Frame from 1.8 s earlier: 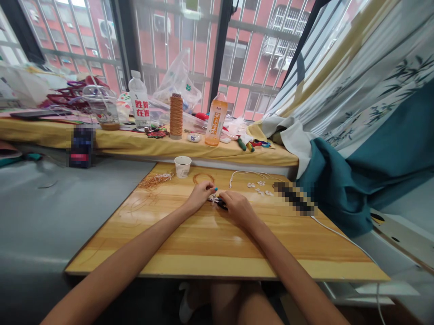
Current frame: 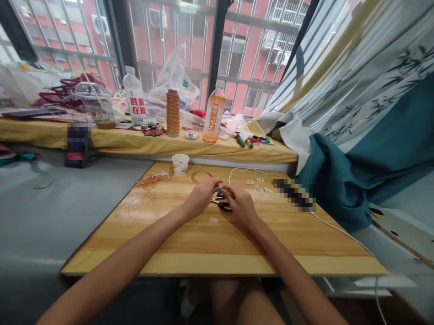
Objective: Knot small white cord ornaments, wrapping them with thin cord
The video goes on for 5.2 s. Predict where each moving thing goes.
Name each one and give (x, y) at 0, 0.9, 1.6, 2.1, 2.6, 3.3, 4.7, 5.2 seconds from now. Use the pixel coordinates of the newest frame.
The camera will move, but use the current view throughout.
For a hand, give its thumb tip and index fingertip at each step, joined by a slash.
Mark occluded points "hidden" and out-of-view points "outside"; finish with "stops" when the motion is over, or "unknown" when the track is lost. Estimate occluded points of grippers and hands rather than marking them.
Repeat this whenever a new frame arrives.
left hand: (219, 189)/(223, 184) (219, 192)/(220, 192) (220, 192)/(220, 190) (219, 189)/(217, 191) (214, 186)/(208, 192) (208, 189)/(210, 189) (210, 193)/(214, 196) (212, 194)/(215, 196)
right hand: (223, 192)/(220, 190) (225, 190)/(224, 192) (226, 191)/(225, 193) (225, 188)/(226, 183) (238, 182)/(236, 170) (244, 177)/(242, 179) (221, 190)/(220, 190) (219, 191)/(216, 191)

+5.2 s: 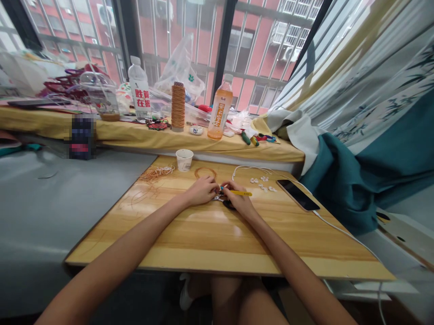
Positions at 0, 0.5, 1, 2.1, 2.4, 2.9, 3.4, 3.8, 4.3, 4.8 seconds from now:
yellow pen-shaped craft tool: (239, 193) (245, 194) (248, 194) (240, 201) (253, 195) (261, 189) (254, 189) (253, 188) (254, 188) (244, 192)
left hand: (216, 191)/(219, 193) (215, 187)/(218, 187) (219, 188)/(221, 185) (219, 190)/(218, 198) (219, 190)/(221, 193) (209, 176)/(211, 180) (214, 187)/(217, 187) (212, 187)/(217, 186) (213, 186)/(213, 185) (215, 192)/(220, 194)
right hand: (224, 188)/(221, 188) (227, 186)/(226, 183) (232, 184)/(232, 181) (225, 189)/(225, 189) (235, 182)/(237, 180) (245, 177)/(246, 180) (237, 180)/(237, 188) (238, 179)/(237, 187) (238, 179)/(238, 187) (226, 186)/(227, 193)

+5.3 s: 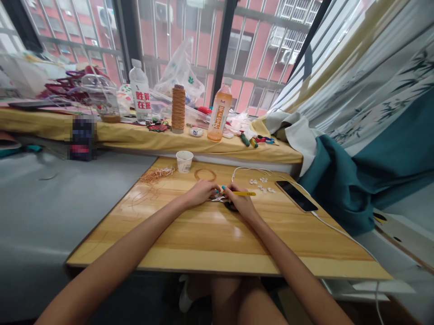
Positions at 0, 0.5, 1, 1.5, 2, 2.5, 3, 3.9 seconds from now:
right hand: (225, 188)/(227, 195) (224, 191)/(225, 197) (224, 189)/(226, 196) (224, 188)/(225, 195) (227, 187)/(228, 194) (226, 187)/(227, 194) (230, 184)/(229, 179) (226, 188)/(224, 185)

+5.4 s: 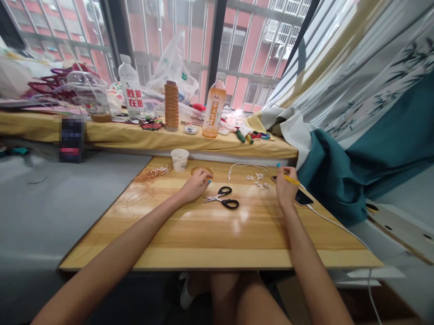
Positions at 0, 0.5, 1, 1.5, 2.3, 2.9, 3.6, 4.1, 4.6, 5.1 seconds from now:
yellow pen-shaped craft tool: (291, 181) (207, 203) (194, 205) stops
length of white cord: hidden hidden hidden hidden (208, 167) (219, 172) (216, 176) (210, 177) (212, 174) (224, 184)
left hand: (208, 181)/(213, 179) (207, 180)/(212, 179) (209, 184)/(212, 182) (208, 184)/(212, 182) (209, 173)/(208, 159) (209, 172)/(217, 167) (213, 167)/(213, 170) (207, 163)/(205, 170) (218, 176)/(214, 181) (227, 191)/(220, 196)
right hand: (281, 166)/(281, 169) (242, 178)/(239, 168) (235, 184)/(230, 183) (237, 182)/(233, 185) (226, 188)/(220, 186) (231, 180)/(232, 171) (223, 185)/(216, 175) (215, 190)/(207, 188) (214, 190)/(208, 189) (226, 179)/(221, 178)

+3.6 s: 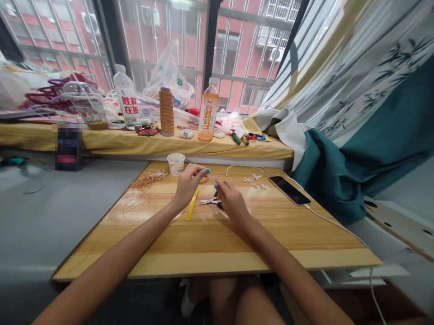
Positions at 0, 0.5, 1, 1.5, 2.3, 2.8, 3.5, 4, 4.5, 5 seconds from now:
length of white cord: (211, 179) (206, 180) (207, 177) (219, 186) (223, 188) (226, 185) (222, 190) (217, 197) (219, 195) (214, 189)
left hand: (207, 170)/(208, 172) (201, 166)/(200, 173) (213, 179)/(210, 184) (222, 193)/(216, 199) (218, 195)/(220, 194) (209, 184)/(207, 183) (221, 198)/(225, 197) (217, 188)/(219, 187) (213, 183)/(215, 182) (213, 184)/(215, 184)
right hand: (218, 187)/(211, 178) (210, 193)/(203, 190) (209, 193)/(203, 192) (221, 181)/(216, 180) (225, 181)/(223, 182) (228, 180)/(226, 180) (223, 184)/(222, 187) (217, 187)/(212, 186) (215, 189)/(210, 185) (214, 190)/(210, 192)

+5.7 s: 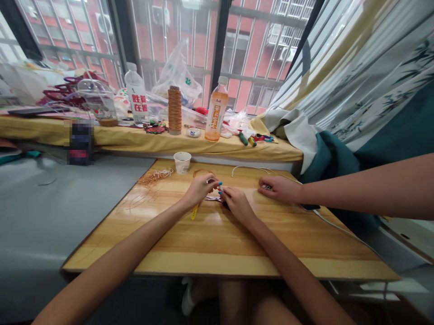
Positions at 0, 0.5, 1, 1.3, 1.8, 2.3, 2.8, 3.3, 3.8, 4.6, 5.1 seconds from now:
length of white cord: (219, 188) (217, 183) (217, 183) (229, 178) (232, 181) (230, 184) (227, 184) (236, 185) (246, 181) (222, 176) (222, 176)
left hand: (221, 183)/(218, 186) (221, 180)/(217, 188) (221, 180)/(218, 187) (220, 178)/(220, 173) (224, 193)/(231, 188) (227, 192)/(229, 191) (223, 188)/(222, 188) (229, 193)/(227, 193) (257, 128)/(253, 126) (214, 180)/(213, 181) (215, 181)/(216, 183)
right hand: (220, 194)/(217, 197) (218, 193)/(216, 200) (219, 192)/(214, 192) (227, 185)/(223, 184) (232, 183)/(227, 181) (227, 188)/(224, 184) (224, 191)/(221, 189) (232, 183)/(229, 191) (239, 183)/(238, 193) (216, 174)/(217, 179) (221, 177)/(219, 177)

